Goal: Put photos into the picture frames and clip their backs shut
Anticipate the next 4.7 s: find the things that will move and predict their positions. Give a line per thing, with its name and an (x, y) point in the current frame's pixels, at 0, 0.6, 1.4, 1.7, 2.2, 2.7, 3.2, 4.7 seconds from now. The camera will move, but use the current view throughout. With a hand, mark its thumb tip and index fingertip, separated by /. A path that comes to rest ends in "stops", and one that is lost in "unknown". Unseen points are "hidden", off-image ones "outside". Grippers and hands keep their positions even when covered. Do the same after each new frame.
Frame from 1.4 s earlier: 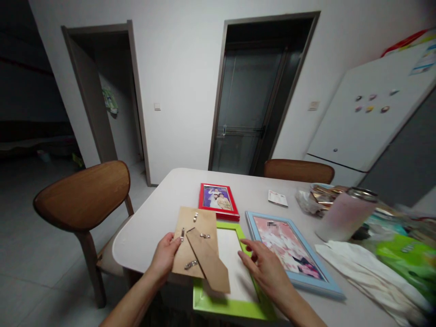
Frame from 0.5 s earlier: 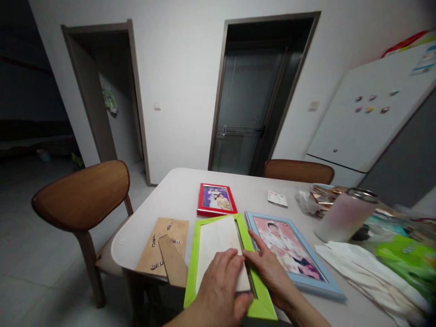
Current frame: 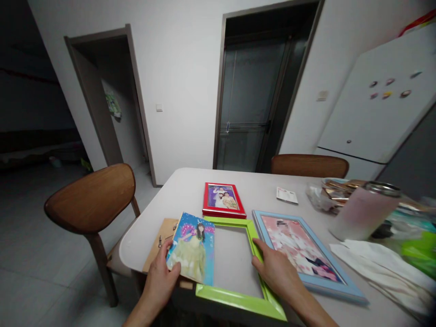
brown backing board of the green frame: (163, 245) (163, 245) (163, 245) (163, 245) (163, 245) (169, 246) (212, 253) (233, 256)
photo of a woman in a yellow dress: (193, 248) (193, 251) (237, 257) (233, 258) (230, 256) (231, 258) (231, 258) hidden
left hand: (176, 260)/(174, 240) (185, 280)/(189, 254) (207, 258)/(203, 237) (214, 291)/(216, 260) (214, 281)/(222, 267) (153, 278)/(159, 250) (206, 284)/(204, 258) (231, 313)/(224, 285)
right hand: (257, 255)/(253, 240) (219, 250)/(219, 238) (251, 246)/(242, 233) (249, 246)/(238, 236) (243, 244)/(245, 242) (173, 274)/(177, 251) (229, 278)/(219, 258) (244, 247)/(240, 249)

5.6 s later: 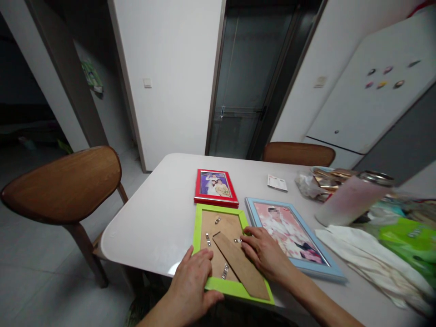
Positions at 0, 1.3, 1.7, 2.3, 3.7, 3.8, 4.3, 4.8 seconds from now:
lime green picture frame: (228, 250) (228, 250) (232, 227) (304, 228) (275, 212) (276, 211) (288, 210) (281, 214)
brown backing board of the green frame: (225, 246) (225, 246) (231, 224) hidden hidden hidden hidden hidden
photo of a woman in a yellow dress: hidden hidden hidden (300, 224) (273, 211) (274, 208) (289, 208) (280, 213)
light blue picture frame with photo: (290, 234) (290, 234) (290, 234) hidden (276, 219) (278, 218) (289, 217) (279, 221)
red picture frame: (216, 185) (216, 185) (216, 185) (216, 185) (216, 185) (216, 185) (225, 189) (209, 225)
left hand: (222, 301)/(216, 274) (223, 301)/(219, 268) (228, 272)/(222, 262) (283, 246)/(275, 235) (250, 232)/(251, 212) (236, 214)/(233, 198) (223, 208)/(220, 202) (196, 244)/(180, 225)
right hand: (243, 242)/(239, 242) (215, 208)/(218, 208) (258, 224)/(247, 222) (336, 227)/(323, 222) unknown

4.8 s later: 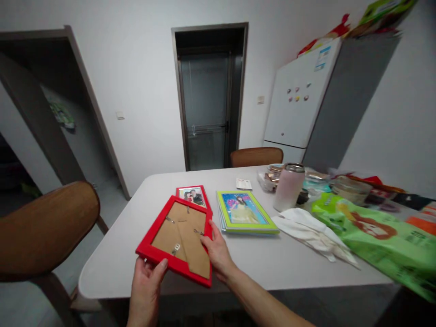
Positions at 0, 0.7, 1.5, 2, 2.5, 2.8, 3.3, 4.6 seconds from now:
red picture frame: (181, 236) (203, 260) stops
brown backing board of a red frame: (182, 234) (201, 257) (200, 258) (200, 258) (200, 258) (200, 258) (185, 251) (130, 263)
left hand: (165, 253)/(154, 242) (188, 302)/(179, 270) (179, 275)/(177, 251) stops
right hand: (199, 234)/(207, 218) (220, 251)/(214, 244) (197, 248)/(196, 245) (193, 234)/(193, 233) (204, 283)/(196, 281) (203, 272)/(201, 255) (199, 258)/(194, 246) (218, 245)/(221, 231)

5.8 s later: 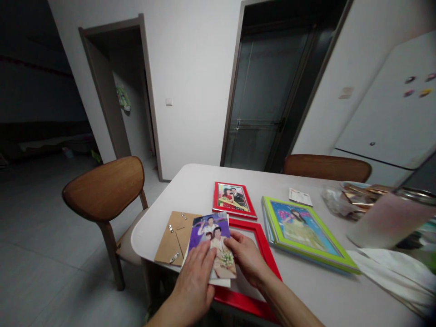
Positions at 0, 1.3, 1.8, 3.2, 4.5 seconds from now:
brown backing board of a red frame: (178, 239) (178, 239) (181, 240) (243, 256) (243, 256)
purple wedding photo: (212, 245) (244, 257) (244, 256) hidden hidden
left hand: (207, 282)/(216, 249) (227, 288)/(231, 259) (167, 270)/(174, 244) (248, 312)/(236, 281) (246, 314)/(236, 283)
right hand: (222, 239)/(215, 229) (255, 243)/(249, 234) (211, 253)/(210, 239) (259, 255)/(258, 256) (226, 239)/(224, 242)

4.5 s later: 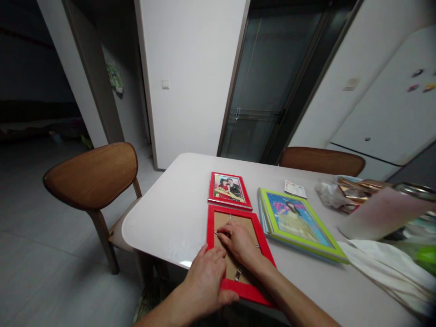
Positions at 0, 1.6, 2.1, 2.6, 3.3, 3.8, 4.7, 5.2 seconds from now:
red picture frame: (239, 250) (297, 215) (301, 217) (302, 218) stops
red picture frame: (229, 190) (229, 190) (229, 190) (231, 188) (224, 240) (213, 232) (227, 246) (227, 246)
brown backing board of a red frame: hidden hidden hidden hidden hidden (215, 232) (225, 241) (225, 241)
photo of a couple in red dress and dark suit: (229, 189) (229, 189) (229, 189) (231, 187) (223, 235) hidden hidden hidden
left hand: (239, 305)/(230, 274) (303, 265)/(285, 233) (288, 233)/(283, 214) (242, 215)/(237, 198) (244, 291)/(250, 263) (199, 244)/(189, 220) (212, 284)/(208, 248) (218, 292)/(214, 263)

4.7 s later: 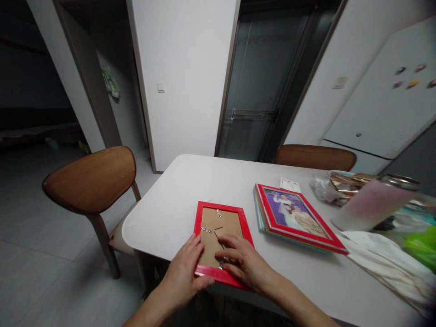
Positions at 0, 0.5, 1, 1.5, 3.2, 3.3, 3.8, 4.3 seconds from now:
red picture frame: (223, 240) (223, 240) (223, 240) (223, 240) (223, 240) (223, 240) (230, 242) (235, 240)
brown backing board of a red frame: (222, 237) (222, 237) (222, 237) (222, 237) (204, 235) (188, 227) (173, 227) (169, 229)
photo of a couple in red dress and dark suit: hidden hidden hidden hidden (230, 241) (230, 241) (230, 241) (218, 219)
left hand: (210, 279)/(206, 245) (216, 287)/(212, 259) (211, 288)/(209, 269) (213, 288)/(209, 266) (185, 231)/(184, 232) (174, 228)/(173, 229) (166, 229)/(165, 218) (220, 243)/(225, 218)
right hand: (224, 264)/(216, 256) (242, 238)/(237, 240) (210, 229)/(209, 231) (218, 214)/(218, 214) (238, 251)/(235, 245) (241, 250)/(240, 245) (255, 240)/(256, 222) (249, 229)/(257, 212)

